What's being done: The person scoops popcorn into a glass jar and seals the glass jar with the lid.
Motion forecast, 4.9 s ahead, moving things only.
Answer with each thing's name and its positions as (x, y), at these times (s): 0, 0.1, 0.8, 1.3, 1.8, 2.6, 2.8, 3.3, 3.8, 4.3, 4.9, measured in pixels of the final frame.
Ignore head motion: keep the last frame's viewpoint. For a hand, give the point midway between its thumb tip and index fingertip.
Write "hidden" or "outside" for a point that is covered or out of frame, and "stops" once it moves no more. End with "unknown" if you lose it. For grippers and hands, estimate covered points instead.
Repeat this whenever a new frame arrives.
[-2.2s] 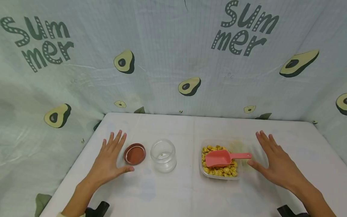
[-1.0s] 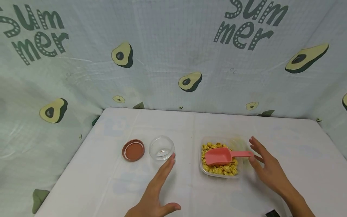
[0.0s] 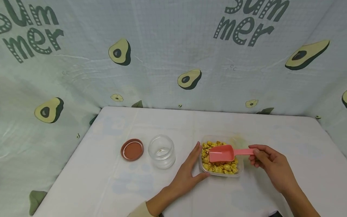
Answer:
pink plastic scoop: (227, 153) (228, 152) (238, 149) (244, 157) (234, 157) (232, 152) (232, 153) (229, 153) (230, 154) (228, 156) (229, 157)
right hand: (248, 149) (250, 148) (259, 144) (258, 145) (244, 150) (247, 144) (249, 144) (245, 145) (244, 146) (240, 148) (240, 150)

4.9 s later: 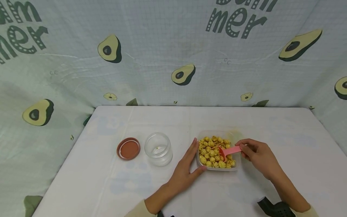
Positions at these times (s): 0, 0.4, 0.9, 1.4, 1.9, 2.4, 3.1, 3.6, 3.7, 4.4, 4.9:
right hand: (236, 144) (239, 144) (237, 146) (242, 144) (243, 143) (241, 146) (241, 145) (240, 145) (241, 145) (244, 144) (244, 145)

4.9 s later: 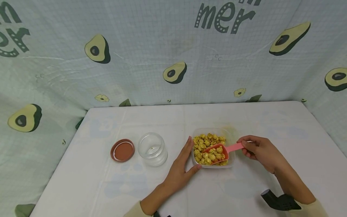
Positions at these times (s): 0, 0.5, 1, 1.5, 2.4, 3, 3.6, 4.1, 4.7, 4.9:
pink plastic scoop: (222, 151) (221, 151) (217, 151) (217, 151) (220, 148) (221, 144) (209, 138) (193, 131) (178, 130) (171, 132)
left hand: (195, 153) (195, 153) (195, 153) (195, 153) (195, 153) (185, 158) (140, 152) (143, 149) (147, 150) (147, 150)
right hand: (238, 141) (236, 141) (232, 142) (233, 142) (239, 140) (241, 136) (230, 129) (215, 122) (200, 119) (193, 120)

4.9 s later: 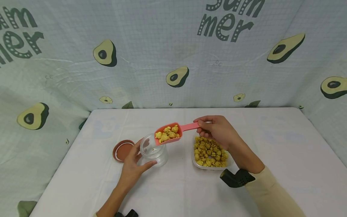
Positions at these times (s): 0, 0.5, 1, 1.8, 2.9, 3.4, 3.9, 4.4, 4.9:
pink plastic scoop: (172, 133) (167, 136) (164, 135) (166, 135) (189, 138) (215, 141) (230, 142) (230, 143) (227, 146)
left hand: (149, 150) (149, 150) (149, 150) (149, 150) (143, 150) (154, 152) (186, 152) (196, 151) (197, 151)
right hand: (194, 122) (186, 124) (182, 121) (179, 118) (207, 125) (232, 128) (241, 127) (229, 130) (234, 133)

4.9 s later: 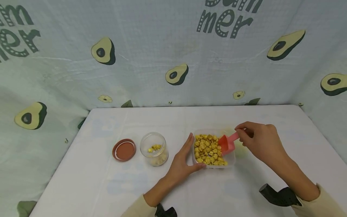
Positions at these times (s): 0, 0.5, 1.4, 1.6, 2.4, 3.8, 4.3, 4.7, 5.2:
pink plastic scoop: (228, 143) (227, 144) (222, 149) (220, 149) (216, 149) (219, 155) (218, 155) (218, 155) (222, 152)
right hand: (234, 131) (235, 133) (238, 142) (237, 143) (230, 142) (234, 147) (233, 148) (236, 148) (239, 146)

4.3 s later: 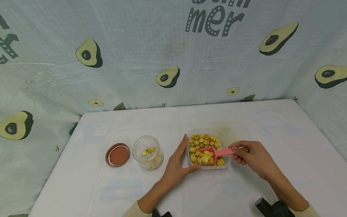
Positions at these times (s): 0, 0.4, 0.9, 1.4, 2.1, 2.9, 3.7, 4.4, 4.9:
pink plastic scoop: (213, 155) (213, 155) (217, 151) (212, 154) (213, 154) (212, 153) (215, 149) (205, 138) (179, 134)
right hand: (228, 147) (230, 147) (234, 144) (229, 146) (229, 147) (229, 146) (237, 143) (229, 132) (204, 125)

